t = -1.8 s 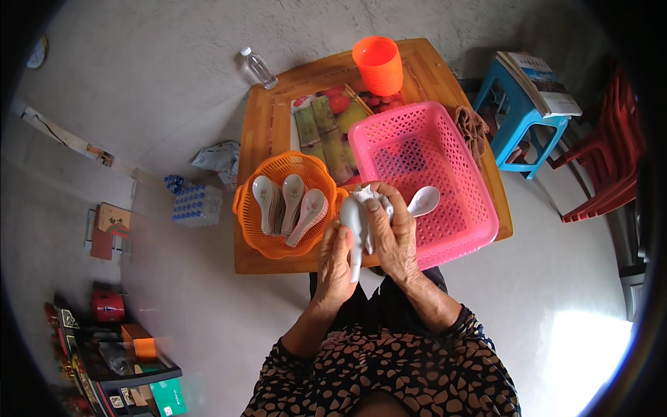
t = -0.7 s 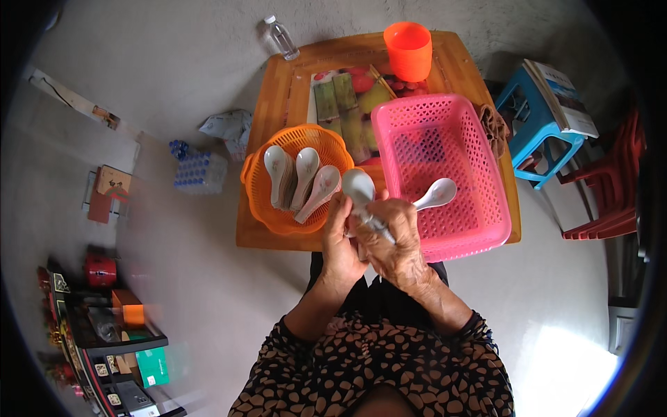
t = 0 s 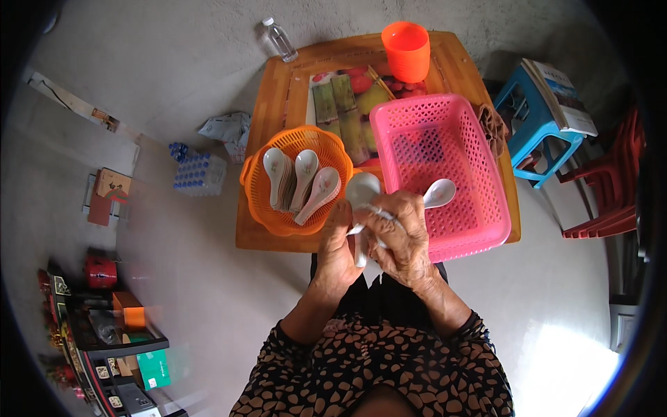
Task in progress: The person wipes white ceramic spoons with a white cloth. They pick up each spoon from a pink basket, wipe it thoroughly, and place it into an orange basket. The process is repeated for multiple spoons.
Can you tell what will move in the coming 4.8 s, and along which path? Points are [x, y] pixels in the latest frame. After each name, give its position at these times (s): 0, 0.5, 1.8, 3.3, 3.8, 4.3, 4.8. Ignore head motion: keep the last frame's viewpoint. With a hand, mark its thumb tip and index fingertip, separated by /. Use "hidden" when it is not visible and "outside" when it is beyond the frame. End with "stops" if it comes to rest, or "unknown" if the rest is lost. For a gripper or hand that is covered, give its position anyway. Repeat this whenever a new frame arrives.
white ceramic spoon: [362, 206] [370, 205] [368, 217] [358, 221] [353, 208] [359, 227] [354, 205]
white cloth: [375, 219] [377, 223] [390, 207] [371, 205] [361, 253] [360, 212] [358, 226]
left hand: [340, 202]/[362, 196] [352, 223]/[370, 210] [350, 211]/[363, 205] [342, 203]/[360, 180] [332, 204]/[351, 188] [343, 209]/[367, 192] [335, 203]/[352, 187]
right hand: [370, 235]/[364, 211] [370, 241]/[365, 218] [397, 185]/[384, 173] [369, 213]/[369, 187] [361, 259]/[355, 231] [360, 215]/[359, 189] [360, 228]/[357, 207]

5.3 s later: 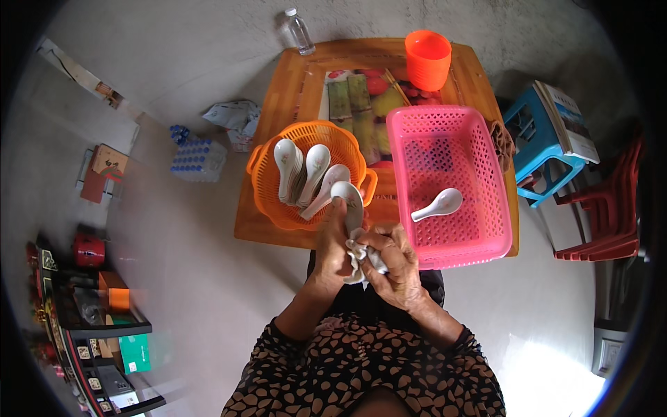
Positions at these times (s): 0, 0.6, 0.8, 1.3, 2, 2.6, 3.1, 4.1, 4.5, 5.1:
white ceramic spoon: [351, 208] [363, 216] [360, 221] [339, 205] [365, 222] [370, 210] [368, 226] [378, 198] [366, 198] [322, 185]
white cloth: [364, 257] [373, 199] [369, 199] [361, 241] [377, 218] [394, 201] [375, 233] [374, 225] [367, 231] [381, 264]
left hand: [334, 197]/[358, 198] [358, 213]/[378, 232] [350, 206]/[378, 210] [328, 199]/[350, 185] [356, 200]/[355, 180] [357, 234]/[351, 249] [358, 244]/[339, 257] [329, 213]/[324, 210] [354, 176]/[345, 174] [305, 155]/[302, 150]
right hand: [359, 261]/[358, 240] [366, 192]/[366, 180] [363, 195]/[366, 182] [354, 248]/[361, 230] [371, 213]/[376, 194] [396, 193]/[394, 182] [381, 228]/[369, 213] [369, 207]/[364, 205] [360, 215]/[352, 212] [381, 253]/[372, 241]

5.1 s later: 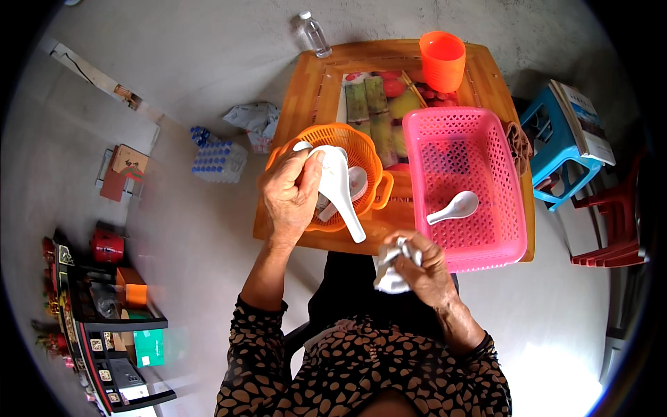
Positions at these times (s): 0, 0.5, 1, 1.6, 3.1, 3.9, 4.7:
white ceramic spoon: [338, 188] [360, 208] [351, 206] [340, 199] [302, 166] stops
white cloth: [395, 266] [368, 235] [359, 267] [354, 269] [354, 269] [364, 295] [381, 293]
left hand: [322, 158]/[319, 153] [349, 183]/[340, 174] [340, 181]/[337, 174] [323, 172]/[320, 159] [329, 187]/[318, 199] [406, 210]/[399, 202] [429, 215]/[426, 206]
right hand: [396, 255]/[387, 243] [350, 225]/[350, 213] [350, 253]/[342, 255] [351, 246]/[340, 258] [347, 259]/[340, 267] [352, 286]/[347, 293] [370, 286]/[362, 290]

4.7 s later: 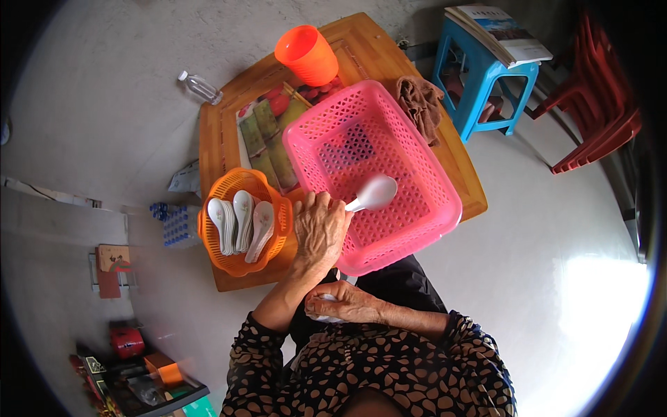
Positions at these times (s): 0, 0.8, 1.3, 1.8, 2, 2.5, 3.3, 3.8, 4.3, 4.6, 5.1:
white ceramic spoon: [370, 195] [352, 177] [351, 175] [351, 179] [350, 180] [340, 177] [318, 217] [289, 211] [307, 217] [309, 213] [307, 219]
white cloth: [326, 308] [327, 308] [329, 308] [328, 308] [328, 306] [329, 311] [352, 199] [315, 243] [313, 239] [306, 240] [317, 222]
left hand: [347, 216]/[339, 209] [326, 196]/[318, 196] [323, 204]/[317, 203] [324, 209]/[319, 212] [325, 209]/[320, 212] [319, 212]/[313, 214] [317, 244]/[322, 247] [300, 246]/[299, 252] [311, 255]/[314, 257] [315, 256]/[319, 255] [316, 253]/[322, 251]
right hand: [310, 306]/[310, 311] [312, 306]/[310, 311] [312, 308]/[311, 312] [313, 306]/[311, 311] [314, 305]/[311, 309] [317, 317]/[313, 317] [337, 195]/[340, 184] [319, 253]/[311, 218] [321, 242]/[306, 220] [316, 247]/[300, 229] [327, 226]/[314, 203]

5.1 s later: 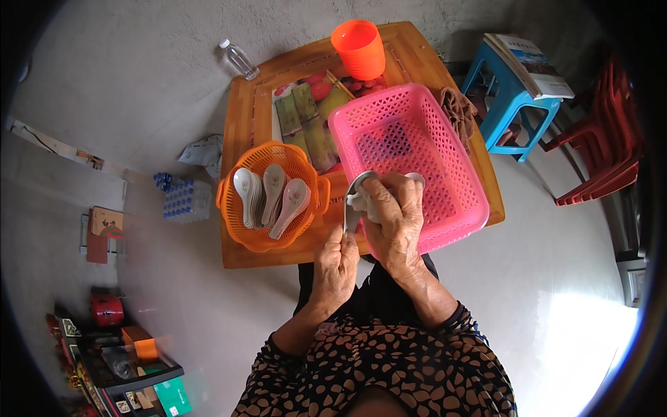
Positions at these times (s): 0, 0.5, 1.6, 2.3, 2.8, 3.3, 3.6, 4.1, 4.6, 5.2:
white ceramic spoon: [352, 198] [352, 194] [344, 196] [350, 192] [341, 198] [351, 203] [346, 205] [347, 213] stops
white cloth: [364, 202] [346, 217] [350, 207] [348, 219] [379, 188] [373, 187] [367, 187] [354, 208] [348, 215] [366, 192]
left hand: [352, 235]/[356, 234] [349, 234]/[356, 244] [343, 232]/[347, 237] [343, 234]/[353, 224] [339, 228]/[351, 231] [352, 235]/[340, 209] [352, 229]/[329, 201] [354, 245]/[350, 226] [350, 242]/[352, 230] [344, 244]/[356, 245]
right hand: [370, 208]/[367, 181] [350, 223]/[342, 204] [360, 214]/[358, 186] [347, 231]/[338, 209] [375, 190]/[371, 169] [363, 194]/[368, 177] [358, 194]/[367, 174] [352, 207]/[343, 185] [339, 223]/[341, 190] [367, 181]/[346, 182]

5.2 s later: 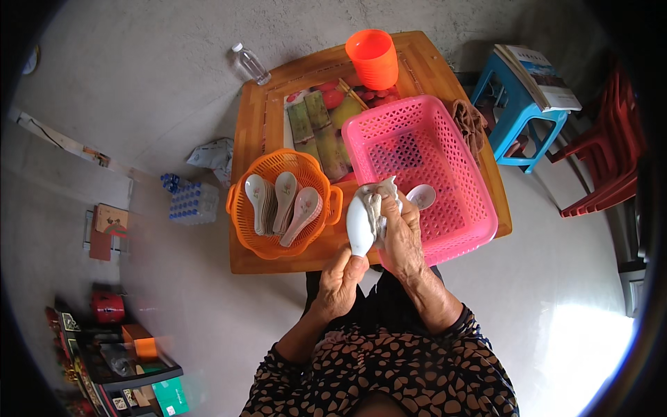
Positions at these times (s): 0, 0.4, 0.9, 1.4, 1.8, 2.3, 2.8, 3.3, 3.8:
white ceramic spoon: [360, 227] [351, 216] [365, 230] [346, 216] [374, 231] [348, 210] [336, 215] [338, 221] [329, 230]
white cloth: [379, 203] [370, 229] [378, 209] [363, 216] [371, 190] [369, 217] [362, 226] [360, 229] [378, 221]
left hand: [356, 254]/[367, 255] [348, 245]/[359, 238] [359, 255]/[368, 259] [339, 238]/[359, 238] [367, 256]/[374, 259] [347, 238]/[361, 237] [326, 205]/[334, 200] [318, 193]/[333, 194] [303, 197]/[311, 197]
right hand: [380, 193]/[359, 193] [363, 224]/[359, 214] [378, 177]/[364, 194] [352, 238]/[363, 182] [365, 191]/[365, 185] [360, 217]/[353, 211] [343, 232]/[343, 219] [340, 240]/[338, 222] [372, 232]/[373, 202]

